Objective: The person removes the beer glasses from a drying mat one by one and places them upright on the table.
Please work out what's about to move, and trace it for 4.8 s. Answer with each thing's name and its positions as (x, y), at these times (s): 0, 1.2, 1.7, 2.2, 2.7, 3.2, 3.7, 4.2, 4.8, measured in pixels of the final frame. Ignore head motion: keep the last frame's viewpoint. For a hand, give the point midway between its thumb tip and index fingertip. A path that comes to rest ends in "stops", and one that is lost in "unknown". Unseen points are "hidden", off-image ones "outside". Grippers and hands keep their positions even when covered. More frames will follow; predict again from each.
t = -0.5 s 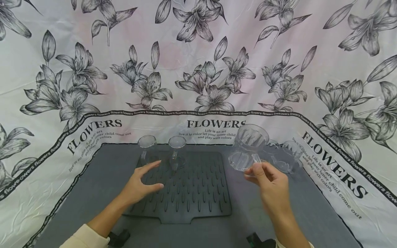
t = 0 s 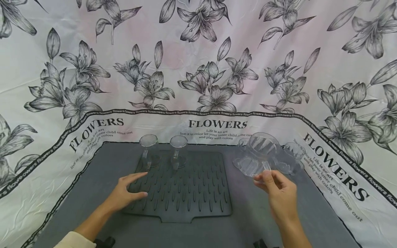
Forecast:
clear ribbed beer mug: (256, 155) (256, 170) (253, 178) (252, 183) (252, 184) stops
left hand: (151, 182) (140, 200) stops
right hand: (263, 173) (263, 186) (261, 192) (259, 196) (260, 196) (271, 195) (283, 196) (253, 190) (223, 171)

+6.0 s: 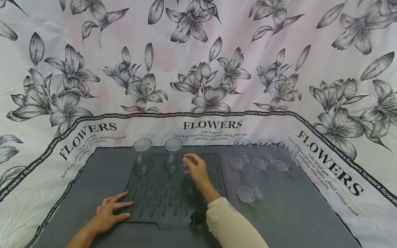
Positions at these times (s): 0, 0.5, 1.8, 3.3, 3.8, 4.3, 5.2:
clear ribbed beer mug: (174, 154) (174, 154) (174, 154) (202, 156) (217, 154) (226, 147) (224, 155)
right hand: (187, 157) (179, 158) (172, 166) (198, 174) (212, 173) (225, 167) (227, 171)

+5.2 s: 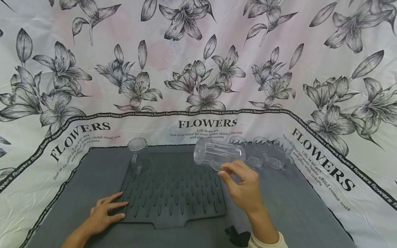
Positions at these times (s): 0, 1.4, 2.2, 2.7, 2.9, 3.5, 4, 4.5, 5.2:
clear ribbed beer mug: (219, 154) (217, 156) (212, 158) (205, 156) (206, 156) (207, 155) (206, 159) (219, 154) (246, 150)
left hand: (131, 208) (191, 143) (199, 149) (192, 147) (193, 148) (197, 158) (200, 165) (190, 165) (161, 169)
right hand: (222, 170) (216, 178) (211, 183) (235, 169) (223, 174) (227, 167) (230, 170) (232, 173) (257, 169)

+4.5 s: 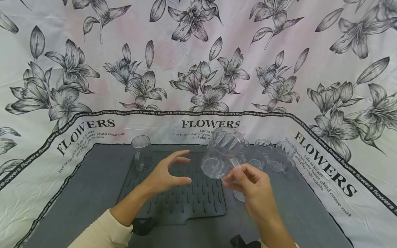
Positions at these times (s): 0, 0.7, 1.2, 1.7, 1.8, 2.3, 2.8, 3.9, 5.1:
clear ribbed beer mug: (223, 154) (248, 150) (263, 152) (280, 153) (282, 154) (285, 159) (285, 163) (275, 180) (272, 185)
left hand: (193, 164) (165, 167) (152, 176) (141, 186) (140, 188) (135, 196) (133, 201) stops
right hand: (235, 173) (260, 169) (275, 170) (292, 174) (294, 175) (297, 178) (297, 181) (286, 195) (285, 196)

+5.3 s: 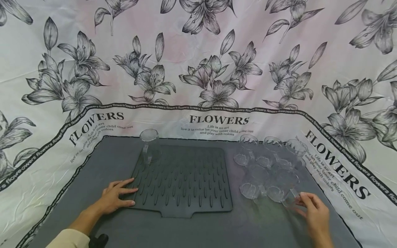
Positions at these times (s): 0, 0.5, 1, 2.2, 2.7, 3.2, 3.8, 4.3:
right hand: (300, 193) (308, 184) (309, 179) (205, 147) (180, 146) (164, 152) (154, 154) (149, 154)

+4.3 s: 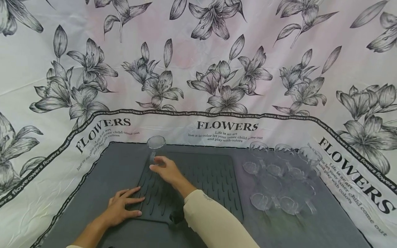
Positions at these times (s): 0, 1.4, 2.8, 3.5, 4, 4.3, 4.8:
clear ribbed beer mug: (158, 149) (157, 150) (177, 147) (206, 149) (225, 148) (235, 149) (246, 148)
right hand: (156, 161) (152, 163) (177, 165) (205, 168) (222, 172) (232, 172) (245, 172)

